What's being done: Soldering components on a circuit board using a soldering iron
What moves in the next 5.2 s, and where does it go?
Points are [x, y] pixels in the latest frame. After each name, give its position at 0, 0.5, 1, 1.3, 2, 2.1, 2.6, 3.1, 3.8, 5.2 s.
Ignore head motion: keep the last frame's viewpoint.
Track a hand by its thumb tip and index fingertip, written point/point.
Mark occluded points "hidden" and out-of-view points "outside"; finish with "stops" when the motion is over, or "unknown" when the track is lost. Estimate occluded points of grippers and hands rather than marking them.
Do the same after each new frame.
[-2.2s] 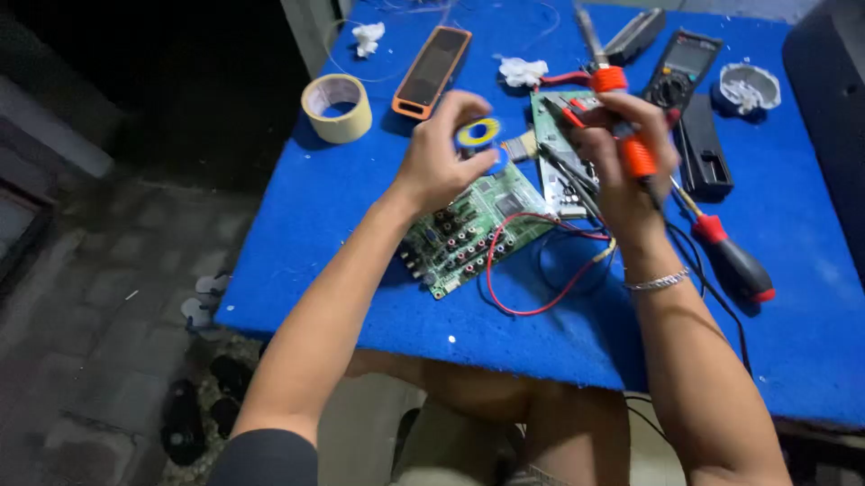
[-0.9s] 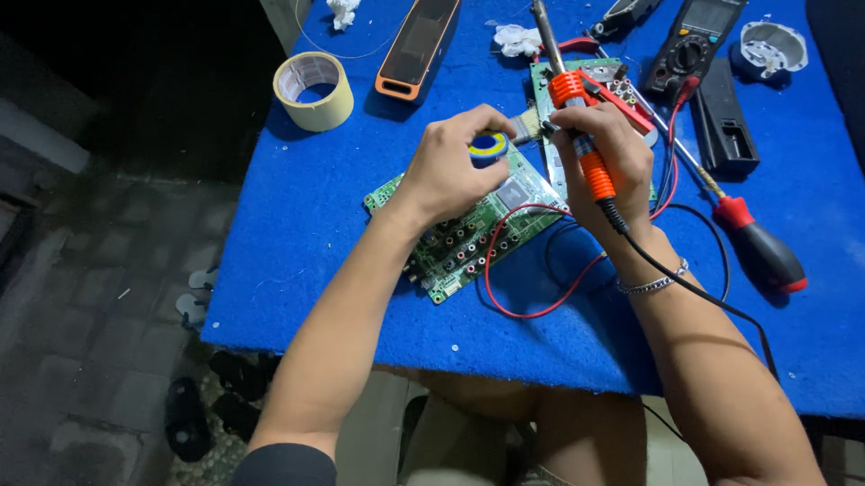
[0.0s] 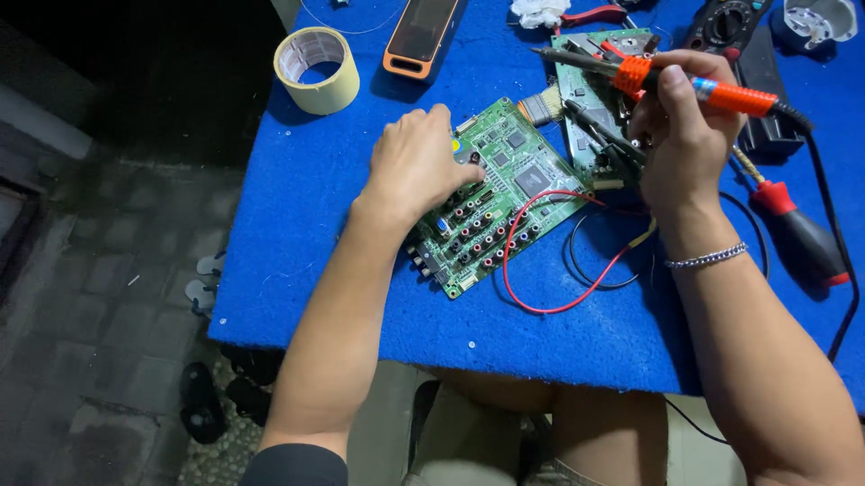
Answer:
orange soldering iron: [668, 82] [695, 68] [760, 53] [766, 60] [723, 97] [709, 105] [688, 115] [692, 127] [671, 137] [672, 140]
blue solder spool with yellow label: [450, 147] [471, 138] [490, 117] [511, 130] [477, 154] [484, 160] [493, 161] [497, 170] hidden hidden
green circuit board with RCA jacks: [480, 197] [485, 184] [501, 136] [504, 178] stops
left hand: [487, 177]/[441, 138] [478, 163]/[468, 124] [485, 135]/[492, 76] [500, 165]/[505, 127] [504, 148]/[474, 142] [497, 151]/[486, 140] [508, 153]/[508, 145] [501, 163]/[496, 152] [495, 181]/[511, 171] [499, 183]/[513, 171]
right hand: [665, 69]/[661, 65] [704, 57]/[695, 53] [775, 41]/[757, 36] [787, 42]/[767, 50] [732, 82]/[735, 78] [723, 76]/[716, 85] [694, 89]/[683, 110] [709, 104]/[695, 117] [679, 116]/[665, 127] [680, 116]/[661, 130]

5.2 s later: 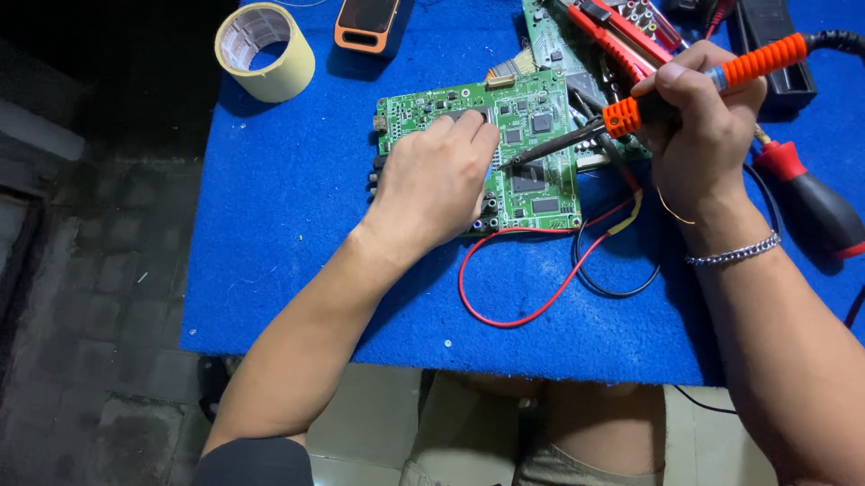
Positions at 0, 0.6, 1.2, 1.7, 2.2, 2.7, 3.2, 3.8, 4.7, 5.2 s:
orange soldering iron: [658, 104] [659, 104] [658, 104] [658, 107] [658, 108] [654, 122] [650, 135] [675, 116] [656, 127] [654, 129]
left hand: [469, 167]/[482, 152] [470, 163]/[479, 151] [468, 164]/[481, 154] [472, 162]/[487, 155] [468, 160]/[482, 145] [472, 136]/[462, 116] [480, 177]/[483, 134] [471, 168]/[492, 133] [472, 176]/[493, 145] [471, 173]/[496, 149]
right hand: [665, 75]/[646, 94] [666, 76]/[650, 93] [661, 81]/[645, 93] [664, 85]/[650, 94] [655, 91]/[646, 98] [649, 108]/[638, 113] [642, 150]/[632, 124] [686, 110]/[665, 98] [662, 121]/[646, 114] [660, 123]/[643, 115]

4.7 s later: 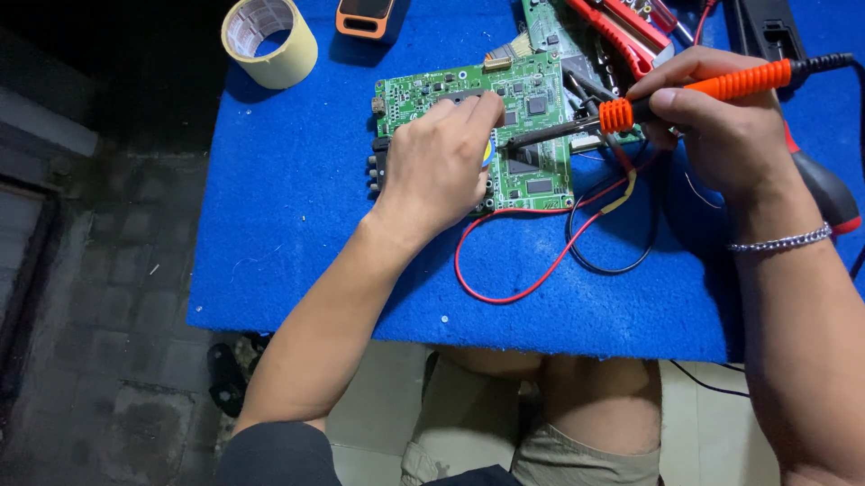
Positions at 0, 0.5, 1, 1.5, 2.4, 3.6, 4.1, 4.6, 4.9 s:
blue solder spool with yellow label: [488, 151] [491, 151] [470, 135] [467, 132] [486, 151] [489, 144] [486, 142] [330, 86] [316, 95]
left hand: [470, 159]/[489, 126] [469, 155]/[492, 130] [474, 139]/[467, 111] [471, 137]/[463, 104] [475, 155]/[489, 124] [476, 152]/[486, 122] [482, 149]/[485, 119] [368, 74]/[320, 62] [455, 92]/[433, 66]
right hand: [655, 101]/[641, 95] [653, 103]/[638, 96] [655, 106]/[640, 97] [675, 94]/[655, 83] [656, 103]/[640, 95] [651, 102]/[637, 95] [656, 103]/[639, 96] stops

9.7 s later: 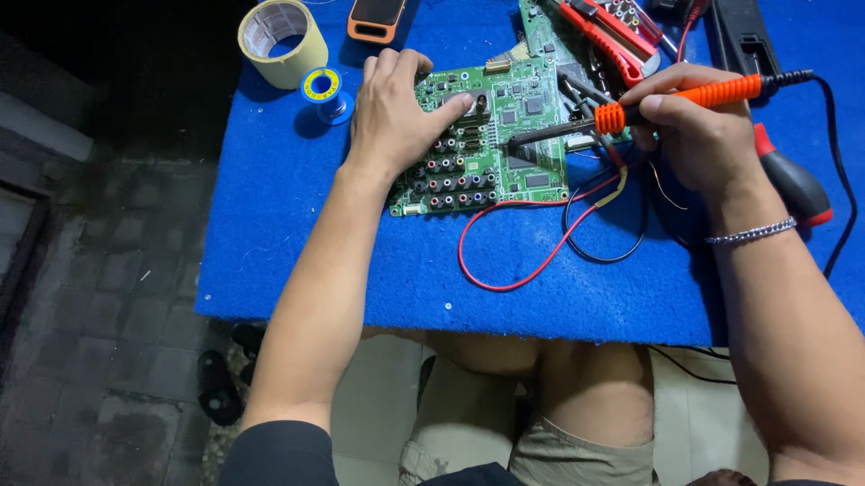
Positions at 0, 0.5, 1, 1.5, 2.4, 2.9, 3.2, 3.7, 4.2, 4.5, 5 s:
right hand: [644, 104]/[632, 99] [643, 106]/[627, 103] [644, 102]/[631, 100] [644, 107]/[630, 101] [643, 112]/[630, 101] [643, 121]/[629, 104] [645, 121]/[631, 107] stops

